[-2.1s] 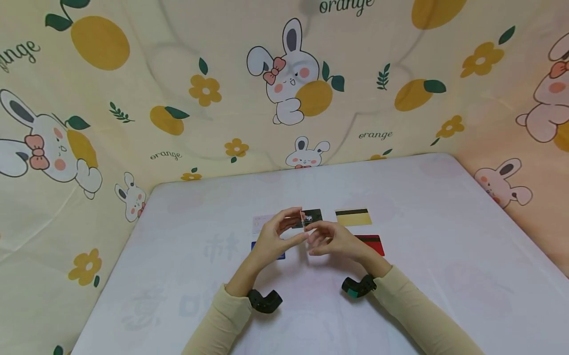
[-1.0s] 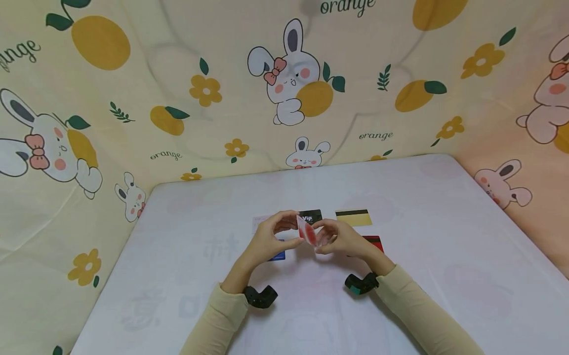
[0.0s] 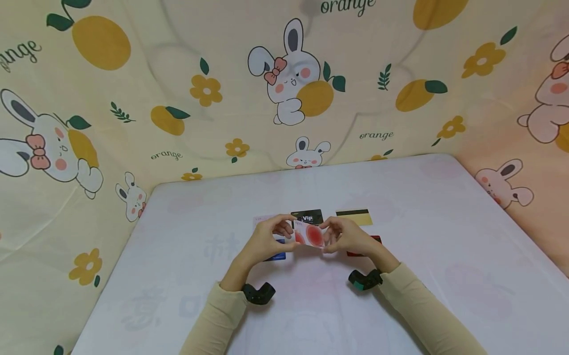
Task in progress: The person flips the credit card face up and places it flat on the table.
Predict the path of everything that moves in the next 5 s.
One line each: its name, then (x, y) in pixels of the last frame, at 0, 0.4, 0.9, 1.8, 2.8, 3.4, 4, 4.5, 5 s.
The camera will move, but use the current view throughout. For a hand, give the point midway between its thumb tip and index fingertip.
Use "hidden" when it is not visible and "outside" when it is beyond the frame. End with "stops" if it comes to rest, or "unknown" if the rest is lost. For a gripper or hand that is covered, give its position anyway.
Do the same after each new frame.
left hand: (302, 231) (302, 233) (301, 235) (301, 238) (301, 247) stops

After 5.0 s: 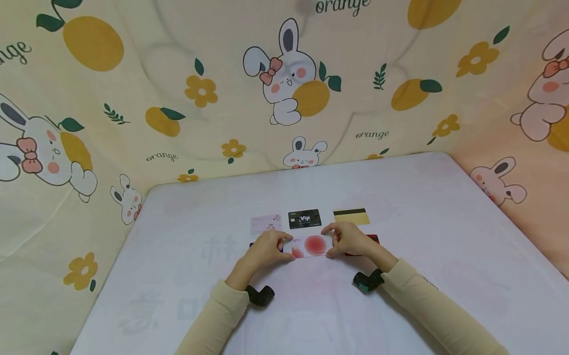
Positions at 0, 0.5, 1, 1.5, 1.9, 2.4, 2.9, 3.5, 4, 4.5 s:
left hand: (300, 249) (304, 240) (317, 233) (329, 224) (338, 221) (342, 218) (342, 219) (342, 217) stops
right hand: (330, 245) (336, 237) (350, 223) (358, 215) (365, 213) (367, 213) (369, 214) (367, 216) (366, 213) (362, 211)

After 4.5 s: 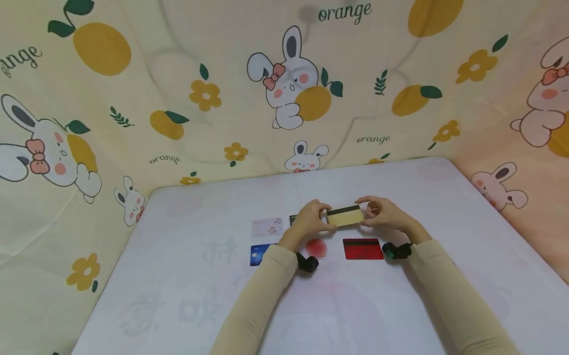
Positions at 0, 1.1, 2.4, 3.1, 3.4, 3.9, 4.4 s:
left hand: (339, 219) (338, 218) (347, 211) (352, 210) stops

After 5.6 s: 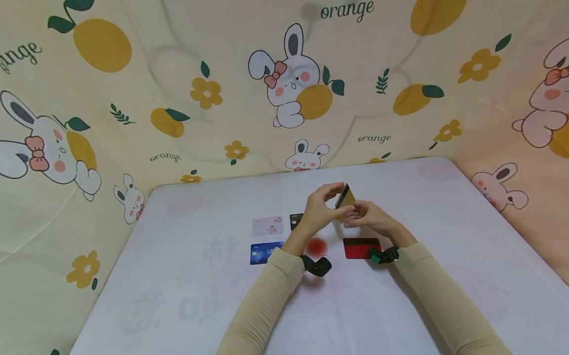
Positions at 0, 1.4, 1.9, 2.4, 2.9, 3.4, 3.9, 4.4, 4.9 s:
left hand: (353, 195) (350, 195) (349, 195) (347, 196) (346, 198) (344, 200) (344, 201) (342, 205) (341, 206)
right hand: (349, 217) (346, 220) (349, 216) (352, 214) (356, 215) (361, 214) (362, 210) (365, 209) (368, 208)

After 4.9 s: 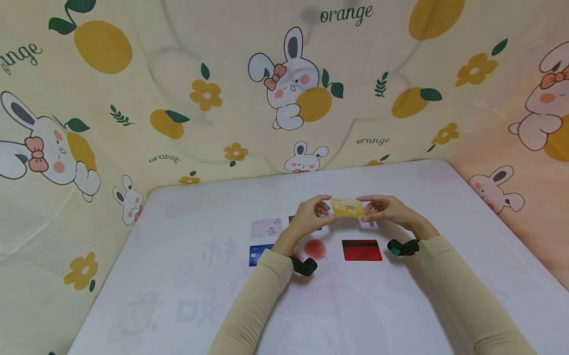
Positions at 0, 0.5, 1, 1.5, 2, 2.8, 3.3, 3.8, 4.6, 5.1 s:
left hand: (340, 208) (341, 211) (341, 215) (339, 217) (338, 219) (337, 220) (336, 220) (337, 220) (338, 221) (342, 226)
right hand: (366, 209) (369, 210) (368, 213) (366, 215) (364, 217) (364, 217) (364, 217) (364, 217) (366, 217) (372, 223)

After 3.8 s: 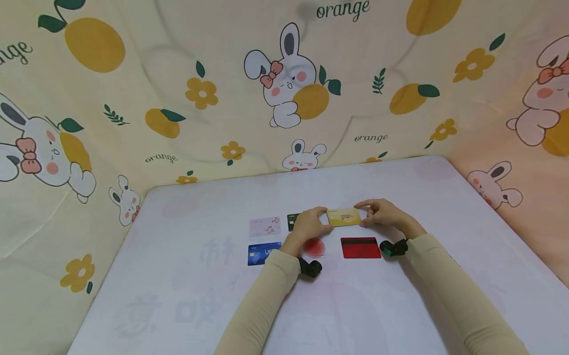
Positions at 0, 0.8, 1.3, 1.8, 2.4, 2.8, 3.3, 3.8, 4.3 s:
left hand: (335, 218) (337, 219) (341, 224) (345, 230) (350, 241) (352, 247) stops
right hand: (362, 215) (365, 215) (371, 220) (375, 229) (381, 239) (381, 243) (381, 247) stops

